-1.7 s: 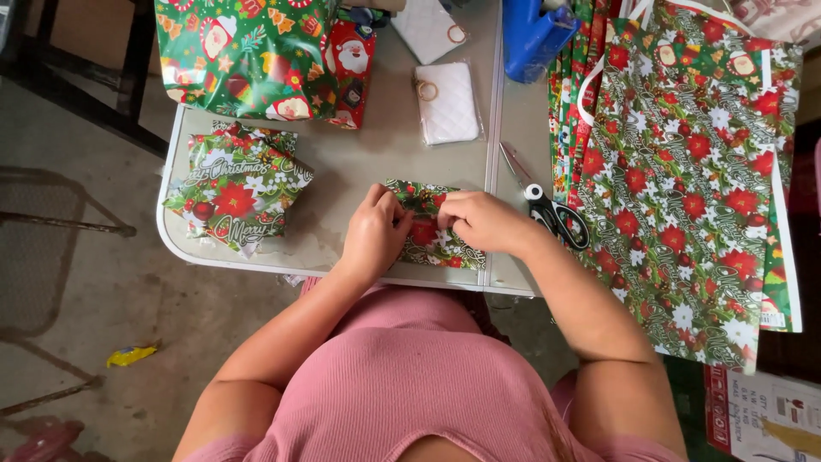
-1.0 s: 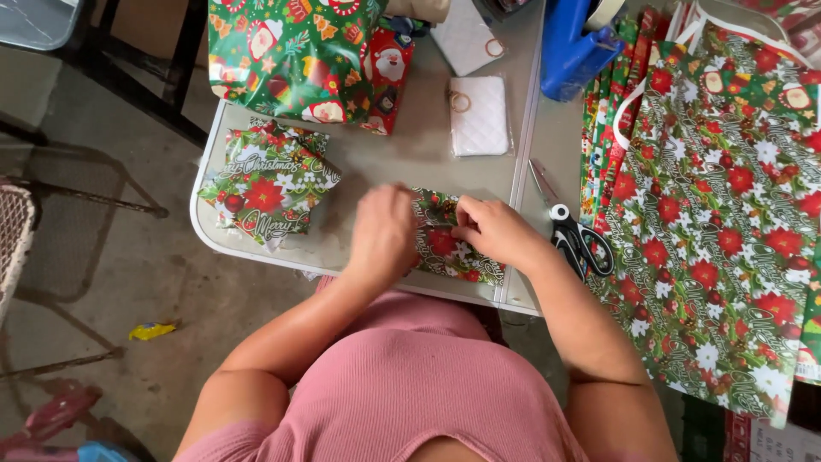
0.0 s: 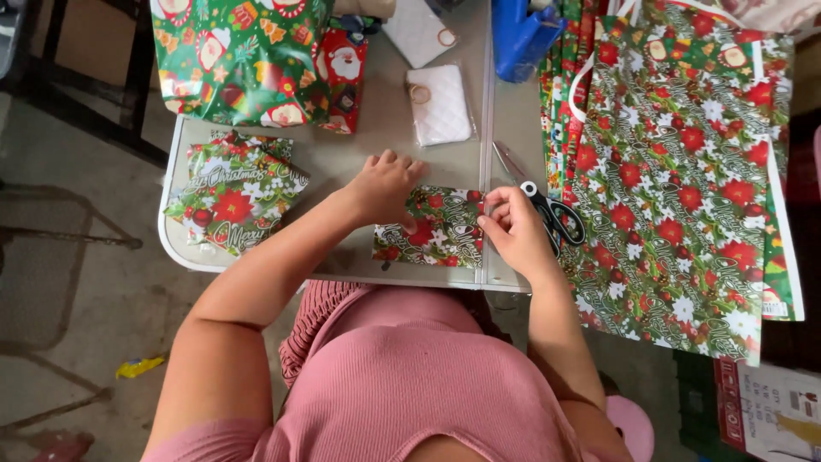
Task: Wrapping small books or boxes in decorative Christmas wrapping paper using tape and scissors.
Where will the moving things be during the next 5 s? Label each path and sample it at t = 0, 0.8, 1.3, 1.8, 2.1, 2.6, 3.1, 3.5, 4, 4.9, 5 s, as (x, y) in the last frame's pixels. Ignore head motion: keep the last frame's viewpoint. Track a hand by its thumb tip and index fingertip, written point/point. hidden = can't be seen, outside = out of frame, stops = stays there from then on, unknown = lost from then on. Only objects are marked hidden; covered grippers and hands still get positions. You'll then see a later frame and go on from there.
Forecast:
small gift in poinsettia wrapping paper: (430, 227) (432, 225) (457, 159) (428, 189) (433, 195) stops
left hand: (413, 239)/(417, 172) (420, 217)/(422, 194) (442, 184)/(430, 156) (397, 251)/(400, 210) (405, 241)/(414, 226) (438, 263)/(438, 249) (422, 242)/(421, 242) (417, 245)/(415, 246) (421, 247)/(416, 240) (427, 256)/(421, 248) (428, 254)/(421, 248)
right hand: (482, 220)/(489, 201) (479, 221)/(496, 186) (474, 225)/(489, 192) (468, 239)/(457, 224) (465, 236)/(462, 229) (470, 236)/(466, 229) (457, 237)/(455, 231) (451, 244)/(448, 248) (453, 248)/(455, 250) stops

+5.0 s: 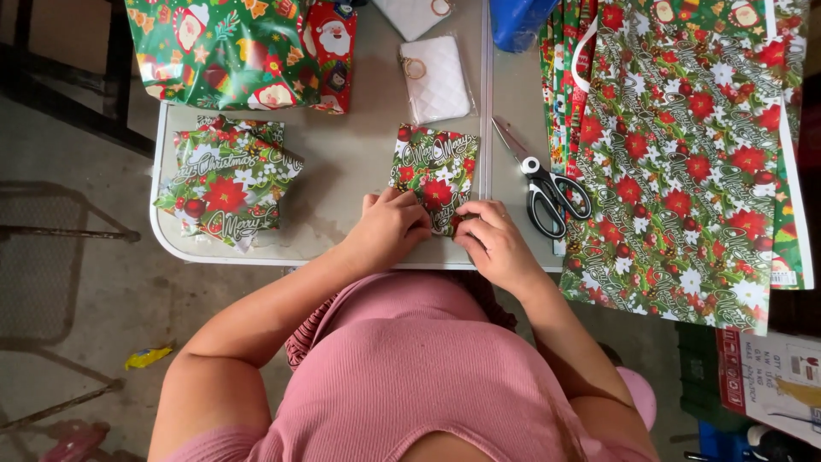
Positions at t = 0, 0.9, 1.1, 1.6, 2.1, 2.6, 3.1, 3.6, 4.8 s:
left hand: (429, 237)/(422, 231) (432, 230)/(417, 228) (437, 229)/(418, 223) (436, 227)/(419, 215) (421, 226)/(411, 222) (411, 221)/(402, 219) (403, 219)/(394, 215) (397, 222)/(386, 215) (394, 219)/(376, 210)
right hand: (456, 235)/(461, 236) (451, 236)/(464, 235) (448, 234)/(463, 230) (460, 227)/(461, 218) (433, 235)/(440, 226) (425, 231)/(434, 219) (424, 230)/(435, 219) (420, 227)/(434, 220) (415, 225)/(433, 221)

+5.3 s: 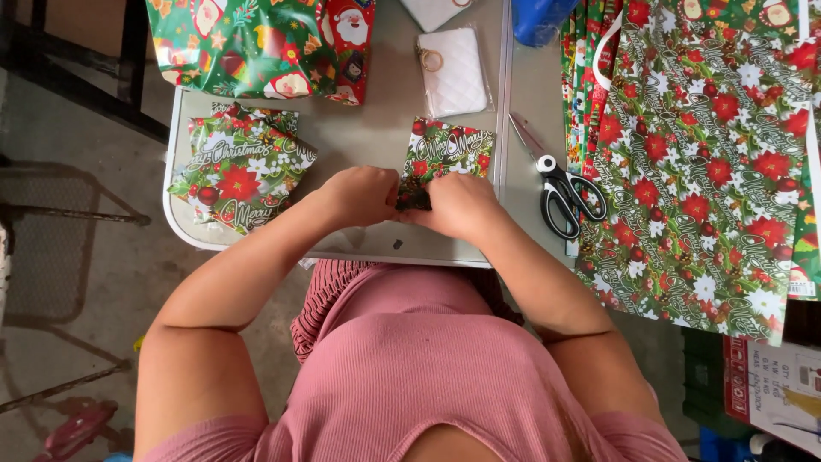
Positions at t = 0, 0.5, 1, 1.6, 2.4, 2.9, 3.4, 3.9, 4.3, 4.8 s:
strip of clear tape: hidden hidden hidden (572, 31) (539, 277) (521, 269) (499, 260) (473, 250) hidden hidden
left hand: (399, 214)/(384, 204) (396, 215)/(388, 205) (393, 221)/(383, 218) (400, 221)/(383, 216) (407, 222)/(386, 217) (415, 224)/(392, 218) (411, 226)/(391, 220) (468, 272)/(475, 255) (175, 245)/(184, 246) (221, 245)/(212, 227)
right hand: (403, 220)/(438, 212) (469, 237)/(488, 233) outside (575, 34)/(573, 39) (551, 282)/(543, 293) (552, 272)/(532, 278) (529, 282)/(526, 287) (470, 252)/(465, 258) (407, 262)/(396, 212) (526, 194)/(516, 167)

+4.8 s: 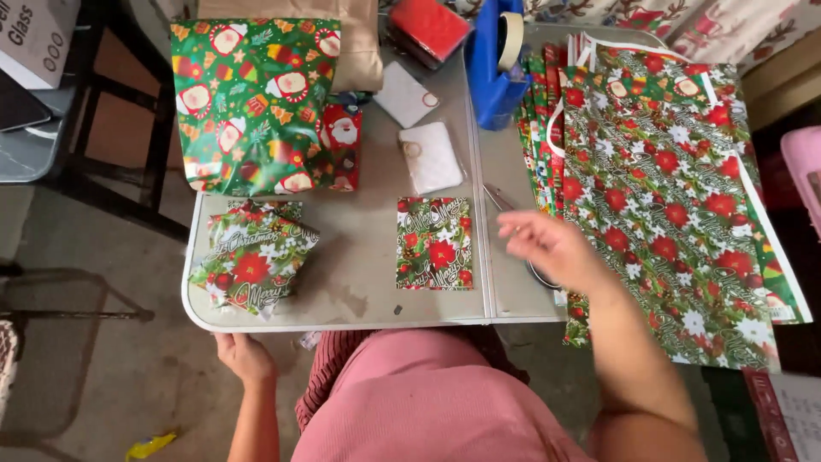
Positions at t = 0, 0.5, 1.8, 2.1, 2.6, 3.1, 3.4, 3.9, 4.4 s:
strip of clear tape: hidden hidden (519, 121) (502, 136) (440, 262) (446, 278) stops
left hand: (238, 319)/(230, 303) (179, 339)/(143, 329) (519, 94)/(510, 90) (504, 102)/(491, 110) (415, 260)/(411, 263) (427, 286)/(418, 286) stops
right hand: (512, 243)/(500, 221) (526, 54)/(523, 61) (517, 142)/(517, 143) (505, 165)/(505, 168) (473, 273)/(465, 265) (471, 281)/(462, 263) (465, 277)/(459, 257) (459, 281)/(457, 256) (458, 280)/(455, 257)

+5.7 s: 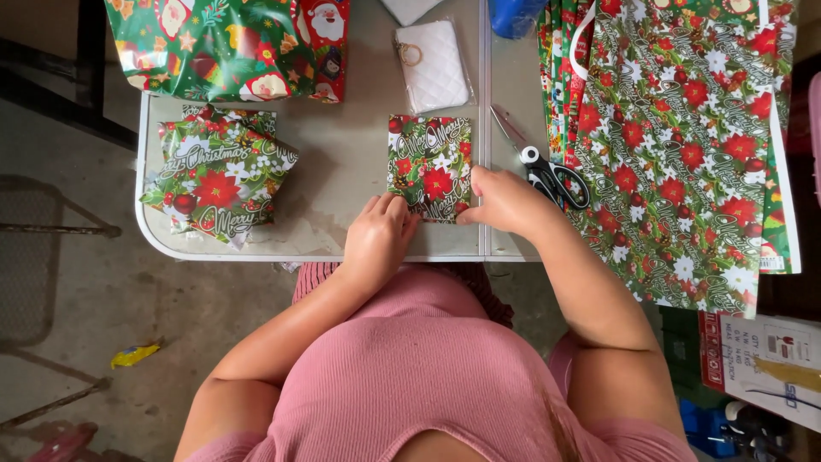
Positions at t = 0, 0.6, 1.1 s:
left hand: (417, 219)/(397, 227) (415, 221)/(396, 225) (411, 220)/(383, 211)
right hand: (458, 226)/(480, 200) (429, 222)/(439, 202) (430, 221)/(444, 203)

